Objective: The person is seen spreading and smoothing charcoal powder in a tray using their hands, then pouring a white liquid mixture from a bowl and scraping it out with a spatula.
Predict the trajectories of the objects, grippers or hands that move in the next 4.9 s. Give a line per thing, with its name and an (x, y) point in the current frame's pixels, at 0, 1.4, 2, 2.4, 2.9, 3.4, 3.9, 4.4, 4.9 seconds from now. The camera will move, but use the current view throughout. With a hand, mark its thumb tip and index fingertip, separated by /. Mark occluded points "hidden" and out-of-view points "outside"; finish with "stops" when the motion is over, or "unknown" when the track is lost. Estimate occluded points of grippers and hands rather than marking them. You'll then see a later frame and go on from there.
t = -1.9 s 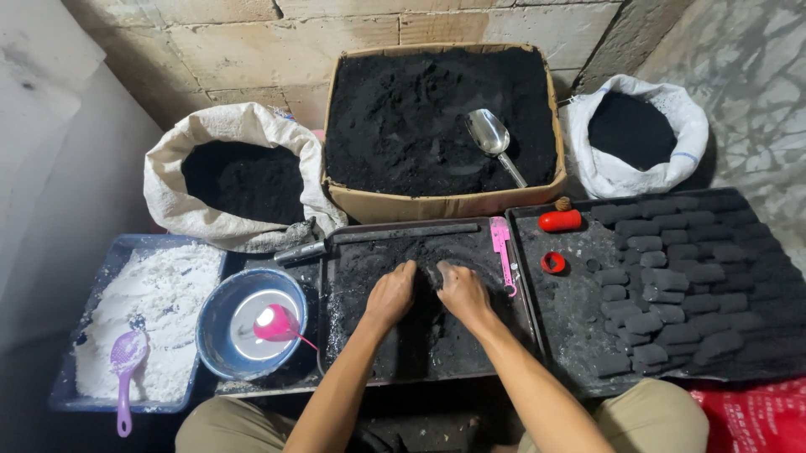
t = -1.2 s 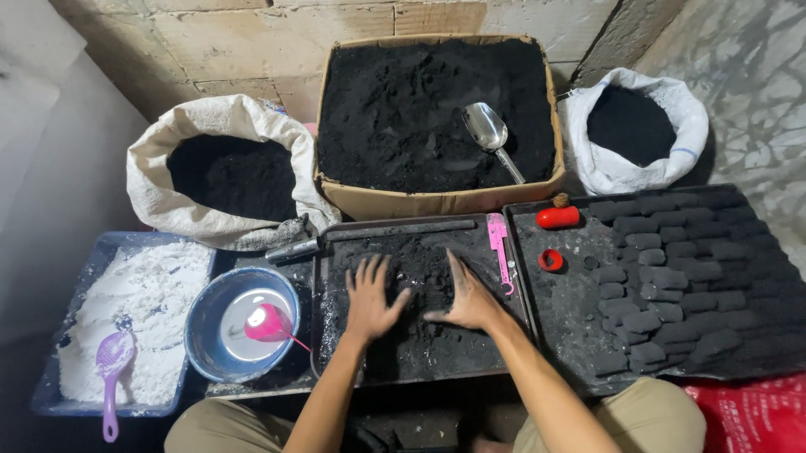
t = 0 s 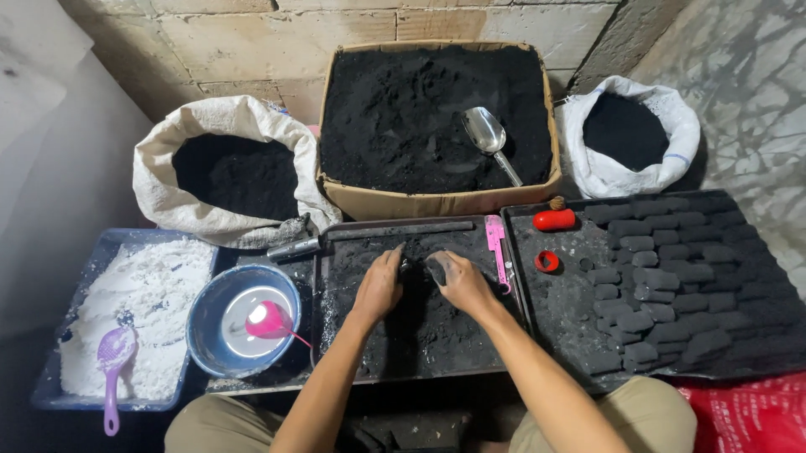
left hand: (396, 285)/(402, 246) (427, 345)/(410, 275) (425, 288)/(414, 281) (411, 289)/(406, 272) (401, 280)/(395, 275) (398, 274)/(407, 248) (406, 281)/(406, 257) (407, 298)/(395, 272) (402, 309)/(387, 279)
right hand: (439, 276)/(428, 259) (426, 357)/(439, 282) (428, 312)/(425, 291) (435, 307)/(426, 277) (430, 284)/(433, 267) (451, 278)/(441, 269) (435, 285)/(437, 256) (406, 327)/(408, 270) (421, 299)/(417, 271)

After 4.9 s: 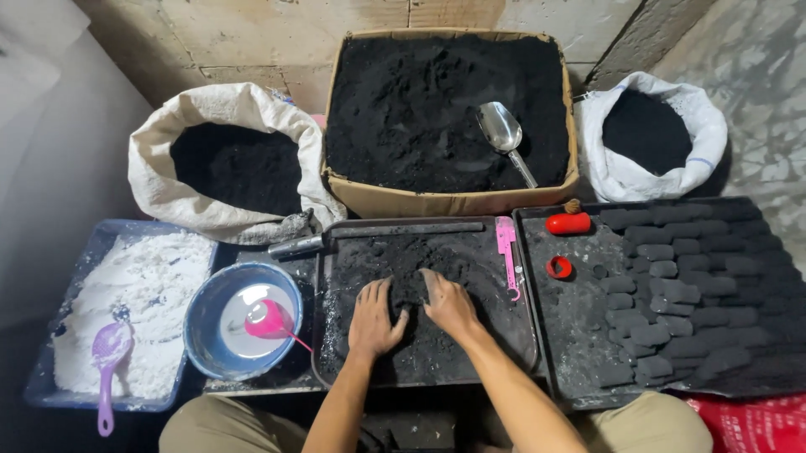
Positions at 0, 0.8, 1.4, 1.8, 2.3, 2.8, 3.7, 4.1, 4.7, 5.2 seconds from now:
pile of damp charcoal powder: (411, 287) (407, 282) (411, 286) (420, 282) (421, 283) (422, 293) (413, 294) (410, 291) (426, 292) (431, 297)
left hand: (407, 313)/(391, 281) (404, 314)/(392, 280) (396, 308)/(394, 284) (403, 304)/(395, 281) (415, 317)/(409, 279) (398, 317)/(402, 285) (389, 289)/(374, 276) (400, 314)/(386, 290) (430, 303)/(408, 261) (414, 291)/(411, 287)
right hand: (427, 302)/(423, 273) (407, 318)/(418, 255) (422, 307)/(420, 278) (425, 346)/(440, 269) (442, 319)/(429, 293) (443, 307)/(436, 281) (427, 310)/(442, 267) (407, 326)/(396, 282) (442, 287)/(431, 262) (449, 279)/(451, 264)

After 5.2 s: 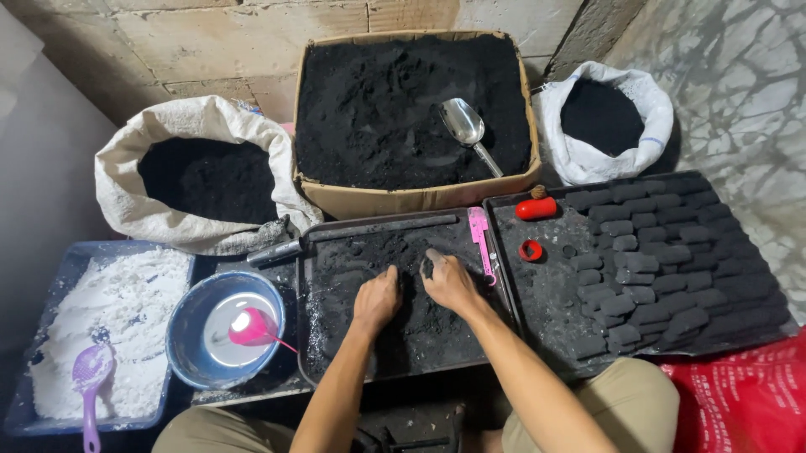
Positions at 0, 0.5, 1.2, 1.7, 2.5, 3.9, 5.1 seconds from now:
pile of damp charcoal powder: (412, 289) (416, 285) (407, 275) (409, 281) (403, 284) (404, 292) (397, 299)
left hand: (396, 286)/(393, 282) (406, 266)/(406, 252) (407, 280)/(402, 274) (397, 268)/(397, 257) (385, 273)/(393, 249) (399, 321)/(387, 287) (390, 315)/(382, 286)
right hand: (427, 270)/(428, 255) (417, 308)/(427, 252) (415, 300)/(409, 279) (424, 281)/(414, 260) (431, 284)/(411, 259) (413, 330)/(423, 286) (406, 304)/(405, 289)

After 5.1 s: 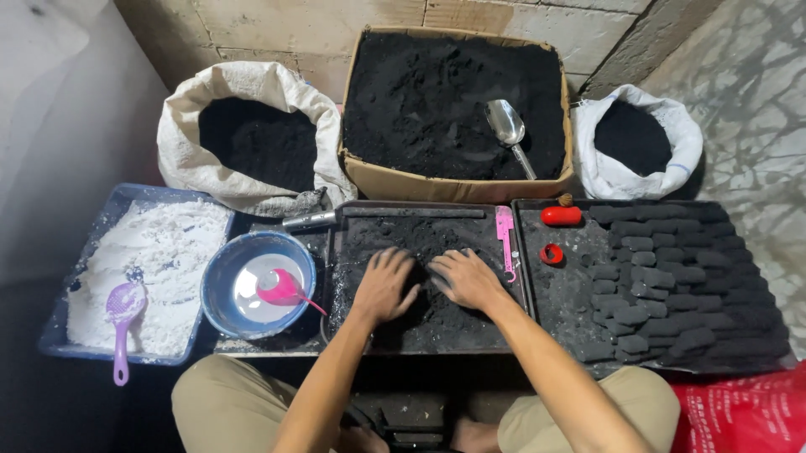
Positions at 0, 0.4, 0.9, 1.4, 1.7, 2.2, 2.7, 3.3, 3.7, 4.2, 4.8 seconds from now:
blue plastic bowl: (258, 284) (258, 284) (258, 284) (258, 284) (258, 284) (258, 284) (262, 281) (361, 242) (418, 229) (423, 225) (425, 217)
pink plastic spoon: (286, 292) (286, 292) (286, 292) (286, 292) (286, 292) (286, 292) (285, 289) (377, 242) (441, 238) (478, 244) (469, 269)
left hand: (418, 290)/(412, 263) (416, 271)/(403, 249) (425, 297)/(424, 275) (392, 296)/(381, 308) (398, 286)/(407, 271) (310, 255)/(313, 263) (206, 287)/(198, 300) (312, 228)/(302, 231) (387, 219)/(377, 214) (399, 216)/(390, 212) (415, 220)/(406, 221)
right hand: (433, 282)/(433, 269) (440, 264)/(437, 258) (441, 282)/(444, 278) (473, 269)/(476, 267) (456, 257)/(455, 252) (349, 288)/(353, 277) (298, 299)/(307, 307) (402, 250)/(409, 258) (470, 268)/(476, 267) (513, 278)/(512, 274) (497, 298)/(497, 298)

